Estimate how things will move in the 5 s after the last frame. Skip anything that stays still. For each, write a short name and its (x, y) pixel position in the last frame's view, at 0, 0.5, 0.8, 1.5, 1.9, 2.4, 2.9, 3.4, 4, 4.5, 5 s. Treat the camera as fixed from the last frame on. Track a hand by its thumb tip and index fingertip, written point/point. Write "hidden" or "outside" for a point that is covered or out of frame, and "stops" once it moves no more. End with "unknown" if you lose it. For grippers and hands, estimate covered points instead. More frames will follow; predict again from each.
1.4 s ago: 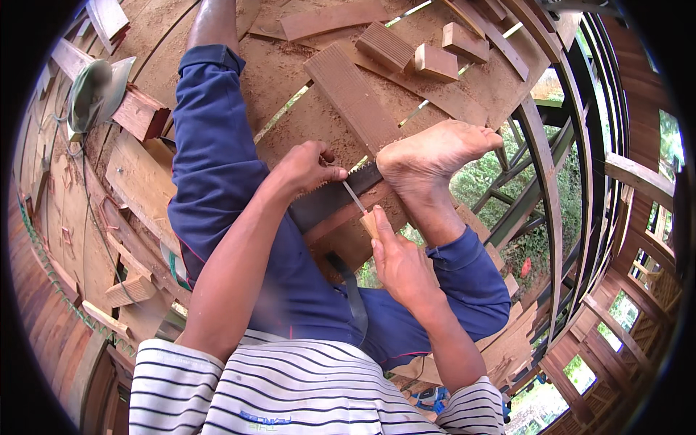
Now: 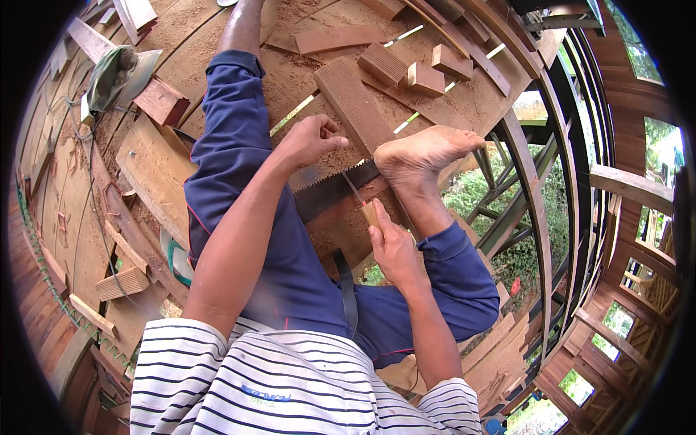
metal file with wooden handle: (365, 207) (342, 180) (345, 171) (359, 197) (399, 163) (397, 113) (351, 203) (366, 148) (352, 127) (364, 124) (377, 121)
flat reddish-brown wooden slat: (340, 38) (340, 38) (340, 38) (340, 38) (340, 38) (340, 38) (340, 38) (340, 38) (322, 52) outside (563, 188)
left hand: (346, 145)/(332, 134) (329, 151)/(314, 138) (330, 106)/(344, 124) (366, 148)/(376, 163) (309, 86)/(330, 85) (287, 75)/(304, 76) (360, 152)/(370, 154) (364, 110)/(374, 126) (366, 92)/(357, 111) (358, 85)/(349, 96) (385, 123)/(364, 123)
right hand: (371, 229)/(377, 199) (350, 205)/(358, 176) (346, 197)/(360, 168) (343, 216)/(353, 191) (377, 162)/(408, 142) (373, 115)/(394, 108) (316, 219)/(334, 201) (354, 154)/(372, 130) (358, 61)/(351, 35) (395, 24)/outside (470, 196)/(499, 151)

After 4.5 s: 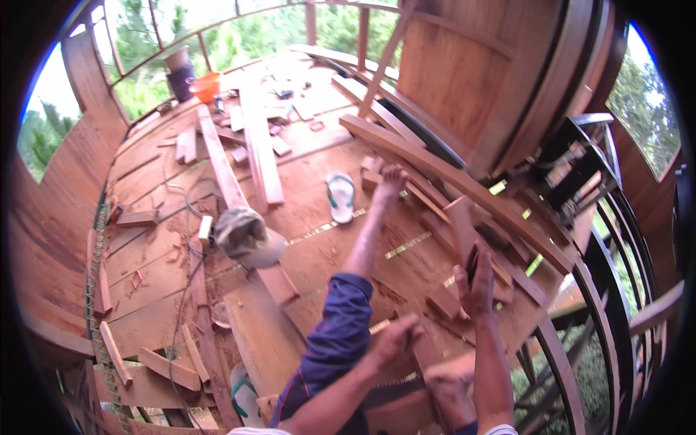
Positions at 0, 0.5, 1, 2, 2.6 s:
metal file with wooden handle: (421, 353) (430, 352) (435, 366) (381, 328) (424, 385)
flat reddish-brown wooden slat: (464, 237) (529, 386) (500, 388) (419, 275) (427, 293)
left hand: (422, 327)/(415, 331) (435, 354)/(421, 352) (435, 368)/(424, 367) (361, 291)/(388, 314) (418, 352)/(435, 372)
right hand: (453, 275)/(473, 247) (479, 399)/(503, 369) (467, 409)/(499, 374) (420, 305)/(437, 289) (417, 404)/(430, 387)

